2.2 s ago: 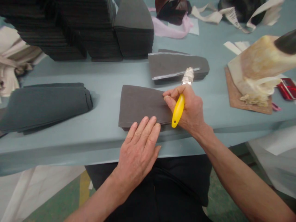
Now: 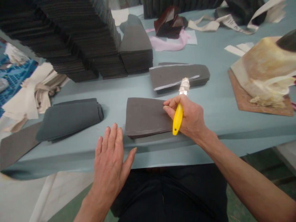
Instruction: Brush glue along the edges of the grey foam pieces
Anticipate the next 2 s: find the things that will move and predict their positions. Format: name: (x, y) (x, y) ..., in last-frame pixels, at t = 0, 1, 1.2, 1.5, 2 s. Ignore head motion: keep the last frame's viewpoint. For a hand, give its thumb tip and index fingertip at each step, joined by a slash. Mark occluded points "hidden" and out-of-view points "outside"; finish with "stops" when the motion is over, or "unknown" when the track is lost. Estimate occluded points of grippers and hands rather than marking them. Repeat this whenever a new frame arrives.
left hand: (131, 148)/(122, 127) (90, 135)/(84, 126) (85, 126)/(77, 118) (85, 126)/(82, 118) (71, 121)/(74, 119)

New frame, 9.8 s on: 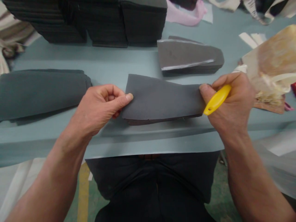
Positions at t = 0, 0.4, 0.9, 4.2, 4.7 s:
dark blue-grey fabric piece: (163, 99) (163, 100) (163, 99) (179, 92) (179, 92)
right hand: (202, 88)/(213, 88) (199, 91)/(209, 91) (201, 91)/(210, 91) (216, 84)/(218, 86) (212, 89)/(214, 91)

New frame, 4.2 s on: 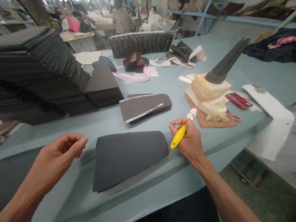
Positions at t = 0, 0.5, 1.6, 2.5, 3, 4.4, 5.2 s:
yellow-handled glue brush: (183, 129) (183, 132) (195, 137) outside outside (181, 144) (179, 144)
grey foam piece with glued edges: (142, 107) (142, 107) hidden (79, 200) (101, 171) (135, 144) (138, 144)
right hand: (170, 126)/(174, 125) (170, 128)/(175, 128) (177, 131)/(183, 133) (183, 203)/outside (179, 189)/(205, 218) (161, 142)/(170, 138) (161, 143)/(170, 139)

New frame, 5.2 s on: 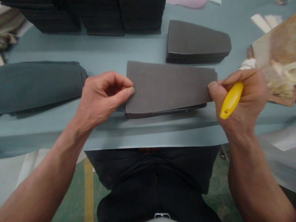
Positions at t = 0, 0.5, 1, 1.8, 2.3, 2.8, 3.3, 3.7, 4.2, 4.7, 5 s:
yellow-handled glue brush: (237, 90) (235, 90) (237, 90) (233, 93) stops
right hand: (206, 88)/(222, 84) (208, 87)/(222, 86) (208, 84)/(220, 87) (206, 86)/(218, 90) (206, 87)/(218, 90) (206, 90)/(217, 90) (205, 90)/(216, 91) (205, 90)/(219, 91) stops

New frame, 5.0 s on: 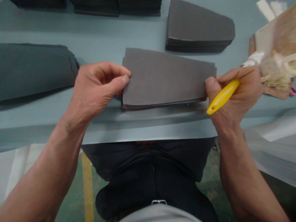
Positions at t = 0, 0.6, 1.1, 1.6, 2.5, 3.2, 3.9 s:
left hand: (130, 81)/(130, 78) (128, 79)/(130, 75) (128, 79)/(129, 74) (128, 80)/(129, 74) (128, 80)/(130, 74) (135, 80)/(129, 75) (140, 86)/(131, 75)

